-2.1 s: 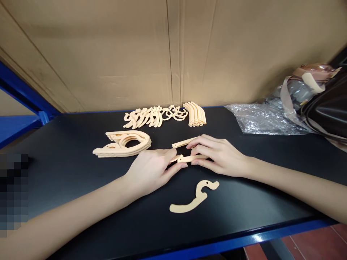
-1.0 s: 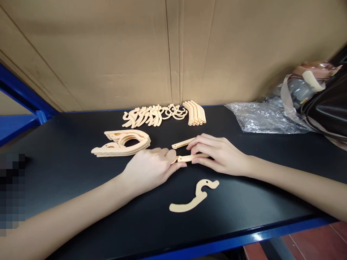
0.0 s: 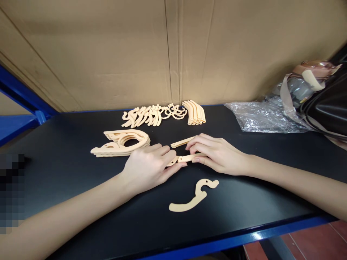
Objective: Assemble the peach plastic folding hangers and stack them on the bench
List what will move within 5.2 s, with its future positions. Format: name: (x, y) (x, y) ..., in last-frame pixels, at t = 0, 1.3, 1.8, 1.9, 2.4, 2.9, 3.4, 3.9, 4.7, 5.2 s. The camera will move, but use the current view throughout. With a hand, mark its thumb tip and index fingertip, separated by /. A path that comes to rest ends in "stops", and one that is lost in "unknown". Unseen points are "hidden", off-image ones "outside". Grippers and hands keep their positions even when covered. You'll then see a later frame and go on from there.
peach plastic folding hanger: (191, 157) (204, 163) (203, 162) (201, 162) (198, 160) (190, 155) (176, 166) (170, 165) stops
peach S-shaped hanger extension: (172, 162) (162, 147) (193, 161) (192, 162) hidden hidden hidden hidden hidden hidden
peach S-shaped hanger extension: (196, 198) (196, 198) (196, 198) (196, 198) (196, 198) (196, 198) (196, 198) (196, 198) (215, 183) (207, 158)
left hand: (183, 162)/(166, 163) (175, 179)/(178, 183) (170, 169)/(185, 175) (173, 169)/(184, 177) (180, 175)/(184, 178) (174, 152)/(173, 152) (173, 155)/(178, 153) (167, 151)/(178, 155) (162, 155)/(178, 161) (166, 154)/(177, 160)
right hand: (194, 159)/(193, 158) (196, 142)/(192, 144) (196, 142)/(192, 143) (196, 143)/(190, 141) (196, 144)/(190, 142) (196, 147)/(190, 147) (195, 167)/(186, 159) (199, 185)/(200, 177) (212, 165)/(211, 165) (221, 153)/(208, 162)

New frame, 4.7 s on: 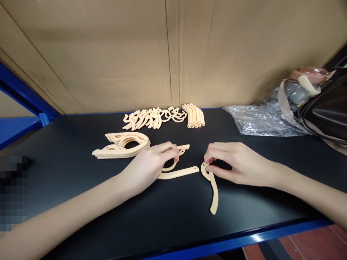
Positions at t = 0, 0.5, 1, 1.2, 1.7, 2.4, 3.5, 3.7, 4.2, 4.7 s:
peach plastic folding hanger: (169, 166) (170, 167) (172, 165) (173, 163) stops
peach S-shaped hanger extension: (214, 186) (206, 160) (207, 159) (207, 158) (209, 152) (205, 158) (204, 165) (205, 166) (205, 168) (206, 170)
left hand: (162, 157)/(177, 163) (165, 156)/(177, 162) (182, 171)/(185, 167) (186, 178)/(186, 174) (184, 173)/(185, 173) (188, 175)/(182, 175) (188, 173)/(188, 172) (188, 173)/(187, 172) (188, 175)/(186, 176) (188, 176)/(184, 177)
right hand: (210, 168)/(210, 167) (219, 156)/(207, 164) (208, 163)/(206, 160) (209, 161)/(210, 162) (211, 157)/(210, 158) (207, 161)/(202, 165) (206, 169)/(208, 175) (207, 170)/(207, 172) (207, 174)/(212, 173) (207, 177)/(212, 173)

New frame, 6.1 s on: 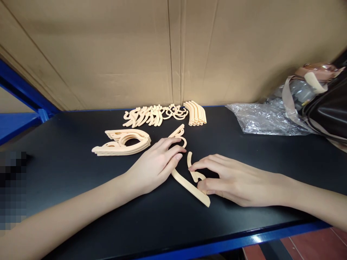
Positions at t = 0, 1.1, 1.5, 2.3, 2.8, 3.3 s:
peach plastic folding hanger: (179, 172) (190, 163) (198, 162) (191, 159) (192, 157) (178, 140)
left hand: (180, 156)/(186, 153) (174, 154)/(185, 146) (183, 166)/(189, 148) (187, 174)/(194, 148) (189, 174)/(192, 144) (173, 152)/(180, 126)
right hand: (212, 188)/(209, 196) (215, 158)/(204, 158) (210, 156)/(207, 149) (207, 160)/(213, 162) (209, 157)/(210, 162) (216, 140)/(206, 151)

